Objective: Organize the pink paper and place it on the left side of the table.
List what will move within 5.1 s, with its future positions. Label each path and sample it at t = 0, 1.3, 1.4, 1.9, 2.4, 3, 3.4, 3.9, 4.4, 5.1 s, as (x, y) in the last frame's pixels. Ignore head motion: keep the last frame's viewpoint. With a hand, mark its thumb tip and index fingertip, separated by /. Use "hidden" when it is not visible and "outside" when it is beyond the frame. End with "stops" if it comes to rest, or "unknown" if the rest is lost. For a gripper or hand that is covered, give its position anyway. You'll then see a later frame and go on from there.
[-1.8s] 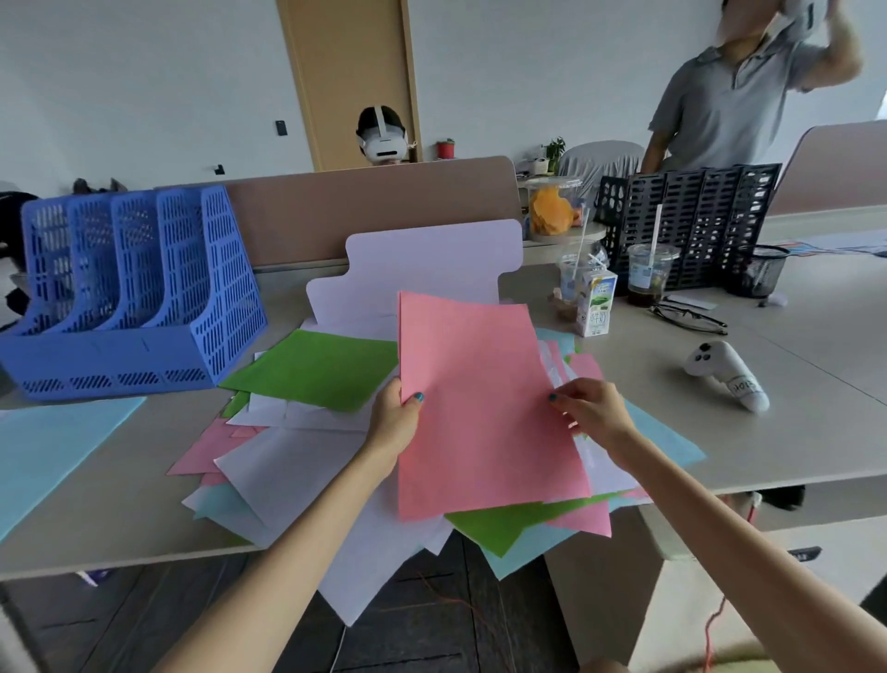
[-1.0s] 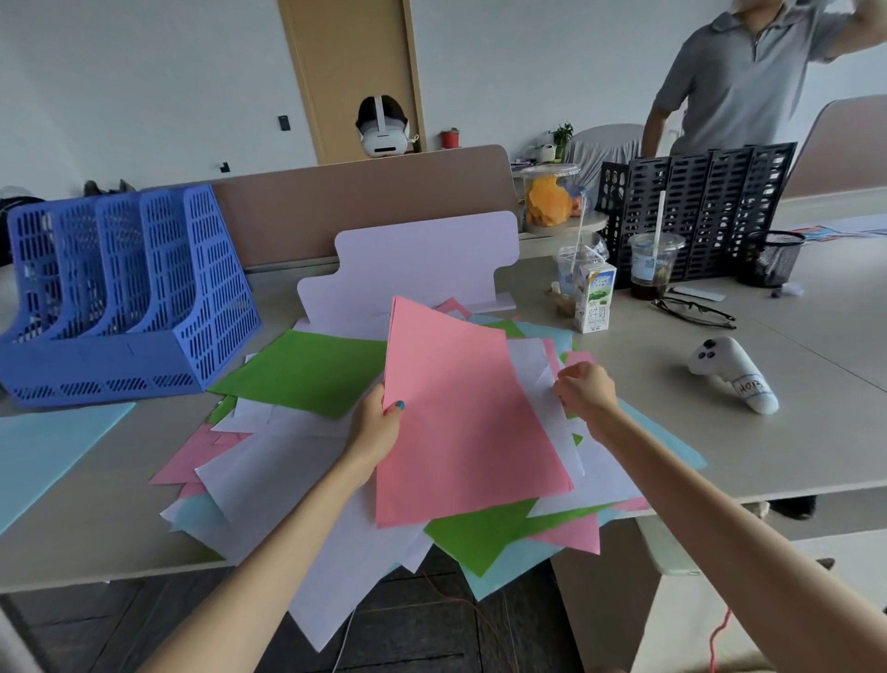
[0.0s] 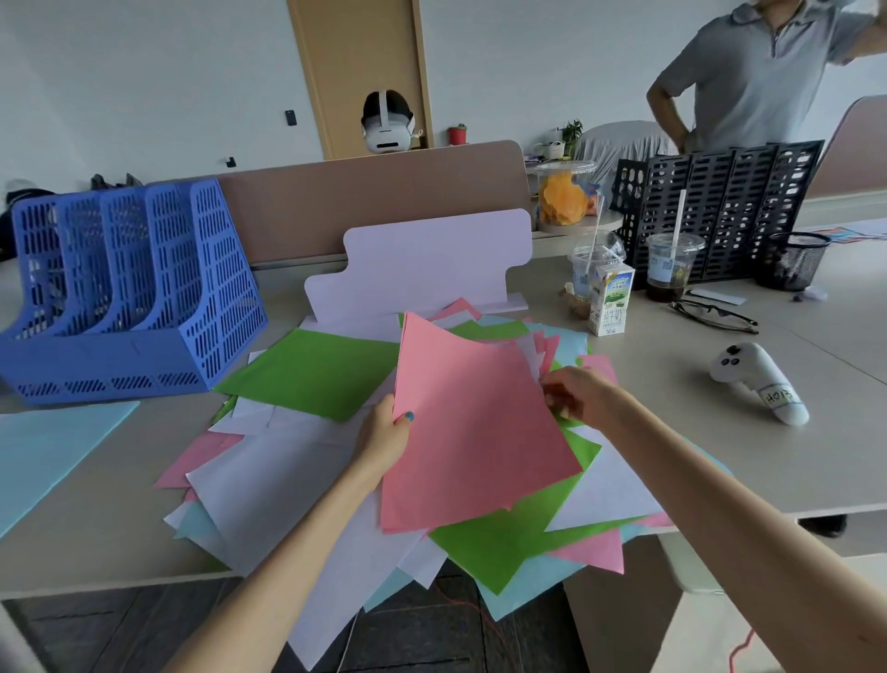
stack of pink paper: (468, 427) (449, 413) (449, 408) (442, 402) (442, 404) (416, 439) (387, 442) (374, 442) (410, 449) (390, 508)
pair of pink sheets: (547, 361) (555, 381) (551, 374) (546, 355) (496, 270) (476, 275) (489, 402) (480, 433) (437, 448) (401, 386)
left hand: (405, 418)/(411, 412) (389, 404)/(398, 390) (389, 400)/(397, 386) (386, 400)/(392, 386) (388, 396)/(394, 374) (324, 374)/(358, 384) (356, 375)/(373, 390) (340, 368)/(388, 397) (391, 402)/(387, 404) (333, 363)/(322, 399)
right hand: (542, 387)/(547, 386) (540, 376)/(542, 376) (526, 370)/(540, 376) (525, 328)/(550, 354) (523, 288)/(513, 276) (512, 193)/(520, 211) (544, 337)/(548, 345) (465, 370)/(461, 361) (420, 372)/(414, 398) (461, 368)/(471, 375)

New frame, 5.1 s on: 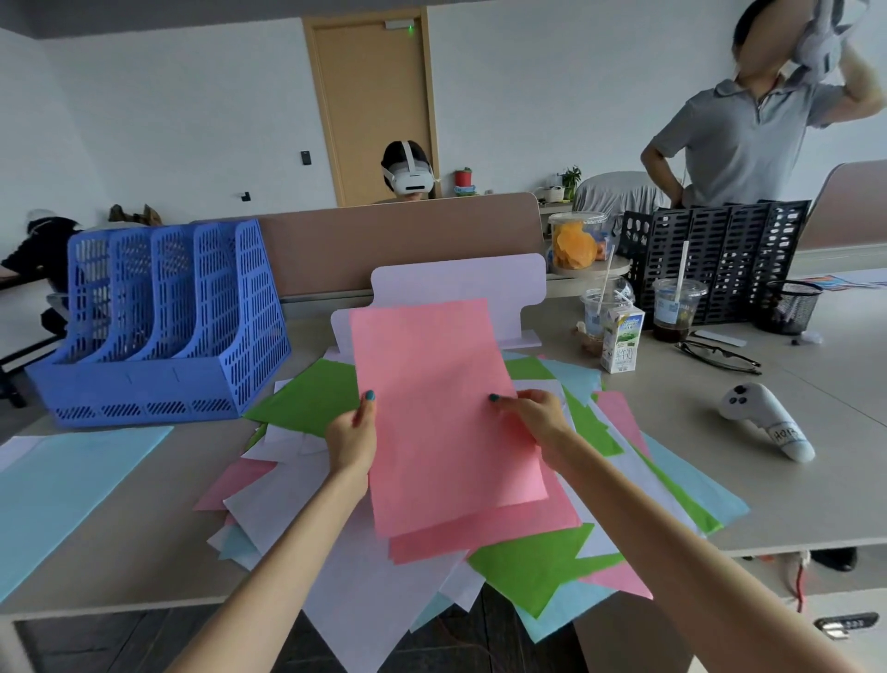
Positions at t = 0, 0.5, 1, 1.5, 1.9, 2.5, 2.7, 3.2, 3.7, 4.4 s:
stack of pink paper: (478, 527) (478, 527) (478, 527) (478, 527) (478, 527) (478, 527) (478, 527) (465, 461) (475, 462) (579, 461)
pair of pink sheets: (443, 416) (459, 427) (458, 375) (454, 448) (445, 466) (442, 475) (446, 457) hidden hidden hidden
left hand: (371, 393)/(363, 428) (354, 448)/(355, 435) (348, 399)/(351, 389) (338, 428)/(335, 438) (316, 399)/(333, 426) (350, 418)/(349, 399) (354, 391)/(359, 389) (404, 433)/(394, 433) (413, 436)/(400, 435) (485, 431)/(474, 425)
right hand: (489, 401)/(498, 408) (528, 412)/(532, 412) (534, 362)/(543, 368) (525, 429)/(528, 419) (517, 422)/(492, 409) (452, 414)/(457, 399) (475, 405)/(478, 400) (523, 425)/(523, 424) (510, 434)/(512, 432) (602, 420)/(605, 426)

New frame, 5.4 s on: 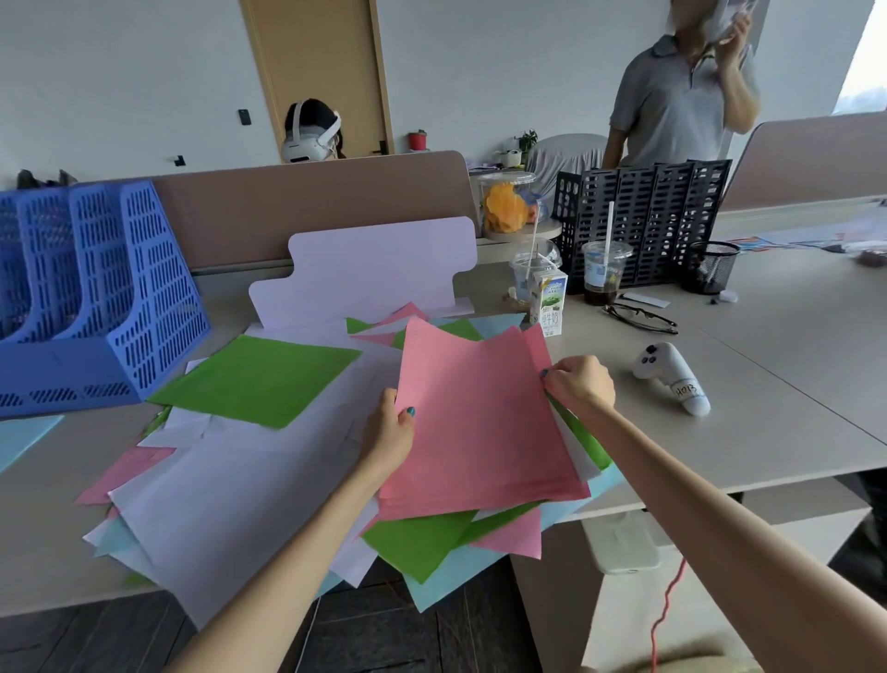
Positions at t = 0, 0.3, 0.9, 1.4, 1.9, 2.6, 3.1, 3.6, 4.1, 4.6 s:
stack of pink paper: (478, 420) (458, 390) (412, 430) (402, 441) (399, 446) (394, 394) (344, 286) (357, 338) (228, 355) outside
single pink sheet: (543, 382) (531, 331) (417, 279) (437, 298) (428, 358) (410, 394) hidden hidden hidden hidden
left hand: (407, 409)/(405, 409) (384, 389)/(386, 380) (348, 406)/(351, 400) (303, 382)/(349, 404) (336, 374)/(355, 397) (351, 397)/(352, 378) (318, 332)/(305, 298) (344, 363)/(342, 352) (218, 379)/(204, 354) outside
right hand: (547, 375)/(549, 384) (559, 322)/(558, 324) (472, 225)/(473, 240) (457, 171)/(458, 180) (496, 307)/(492, 316) (463, 367)/(489, 366) (418, 316)/(422, 305) (411, 361)/(414, 349) (302, 371)/(304, 362) (40, 463)/(34, 458)

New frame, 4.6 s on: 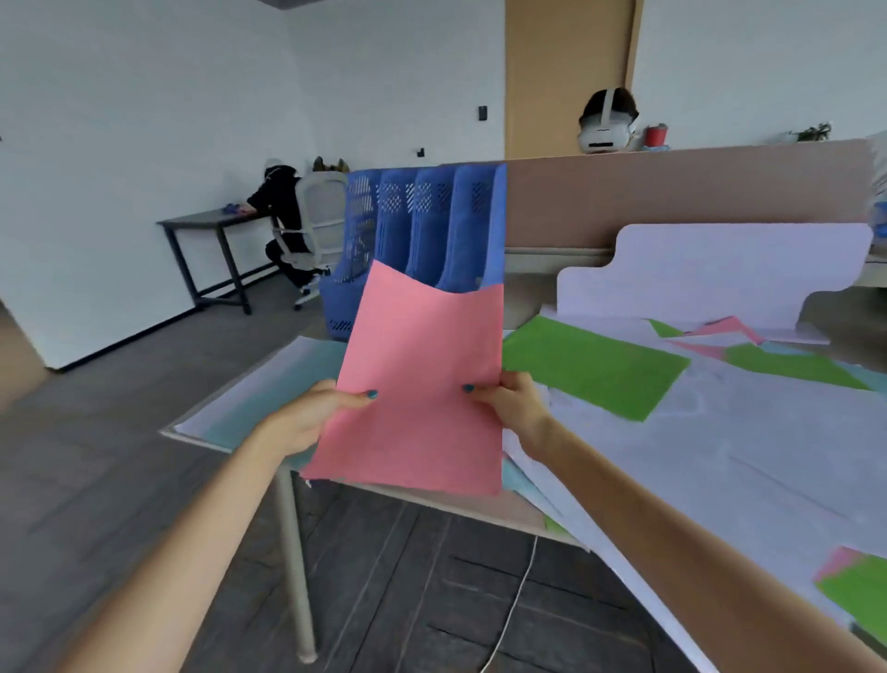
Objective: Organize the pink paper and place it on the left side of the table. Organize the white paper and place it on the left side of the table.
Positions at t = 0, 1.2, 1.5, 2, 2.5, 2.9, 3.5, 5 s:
stack of pink paper: (420, 386) (347, 419) (342, 412) stops
bunch of white paper: (735, 472) (735, 472) (735, 472) (735, 472) (735, 472) (722, 514) (686, 498) (673, 466)
green paper sheet: (593, 365) (593, 365) (593, 365) (593, 365) (593, 365) (593, 365) (593, 365) (658, 388)
left hand: (377, 398)/(385, 394) (316, 397)/(314, 388) (390, 393)/(396, 388) (535, 411)/(548, 412) (596, 428)/(568, 407) (584, 456)/(538, 409) (575, 444)/(516, 419) (543, 388)/(546, 392)
right hand: (469, 395)/(466, 389) (396, 409)/(417, 401) (463, 392)/(457, 398) (641, 431)/(638, 428) (705, 438)/(722, 418) (682, 466)/(687, 414) (695, 429)/(662, 397) (662, 441)/(663, 397)

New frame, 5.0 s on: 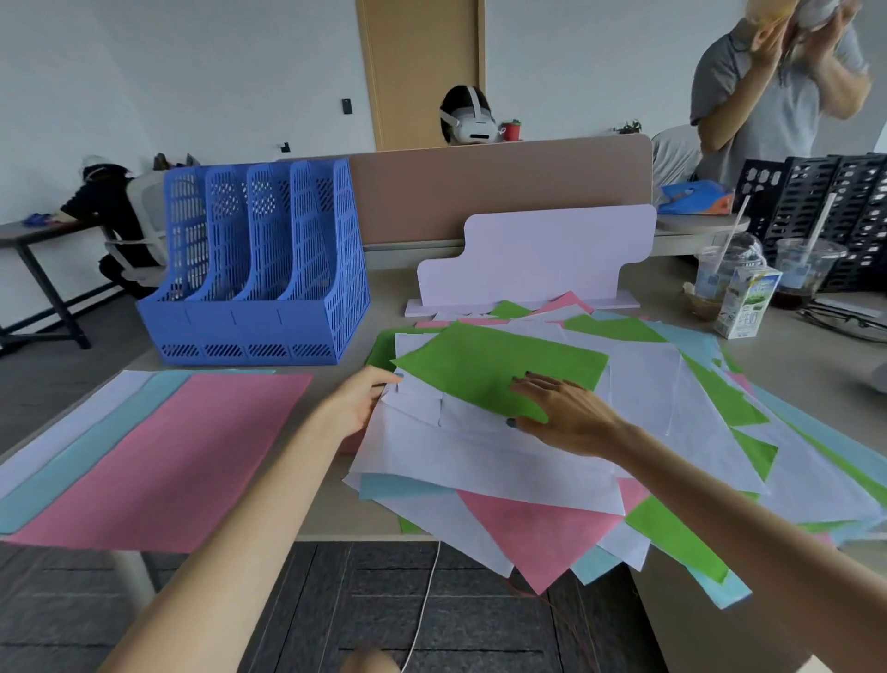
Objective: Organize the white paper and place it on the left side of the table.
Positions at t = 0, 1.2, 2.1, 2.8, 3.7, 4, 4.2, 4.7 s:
bunch of white paper: (485, 451) (473, 410) (381, 273) (437, 360) (466, 409) (454, 404) (466, 407) (450, 428)
green paper sheet: (502, 369) (535, 338) (566, 369) (589, 376) stops
left hand: (402, 386)/(408, 389) (455, 374)/(435, 361) (320, 302)/(301, 291) (384, 358)/(379, 339) (400, 397)/(395, 388) (371, 356)/(377, 374) (388, 387)/(388, 385) (380, 406)/(388, 394)
right hand: (511, 418)/(511, 375) (539, 386)/(538, 368) (534, 374)/(536, 368) (527, 329)/(528, 316) (553, 344)/(557, 341) (554, 368)/(559, 367) (547, 367)/(545, 366) (563, 354)/(554, 349)

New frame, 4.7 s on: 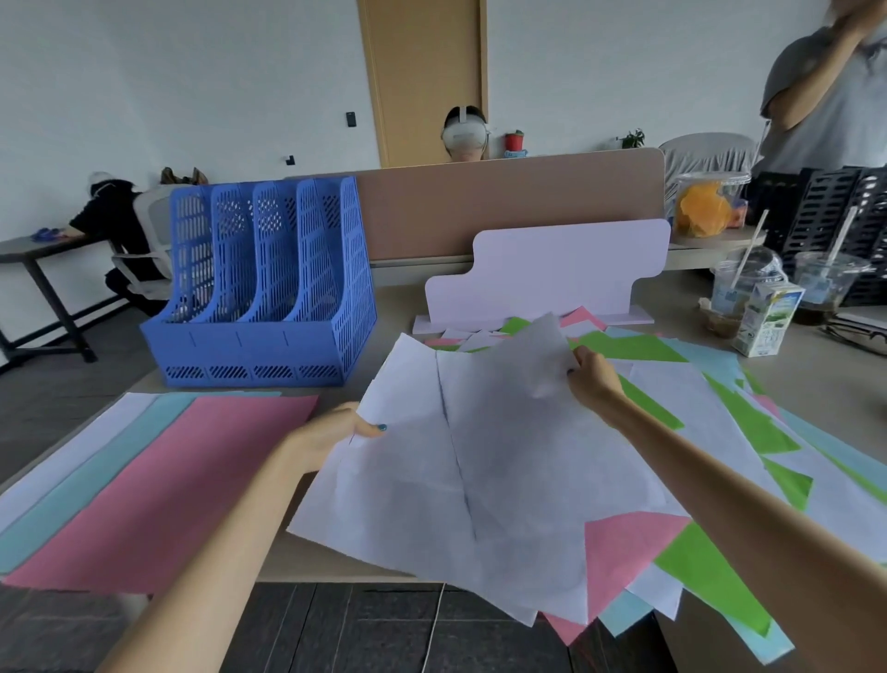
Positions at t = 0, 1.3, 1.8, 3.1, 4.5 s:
bunch of white paper: (464, 458) (459, 494) (480, 503) (513, 429) (664, 428)
left hand: (390, 434)/(399, 421) (372, 406)/(385, 402) (386, 376)/(402, 383) (474, 390)/(461, 383) (585, 384)/(577, 384)
right hand: (580, 376)/(570, 371) (475, 388)/(486, 385) (455, 405)/(458, 394) (561, 406)/(559, 407) (731, 400)/(751, 411)

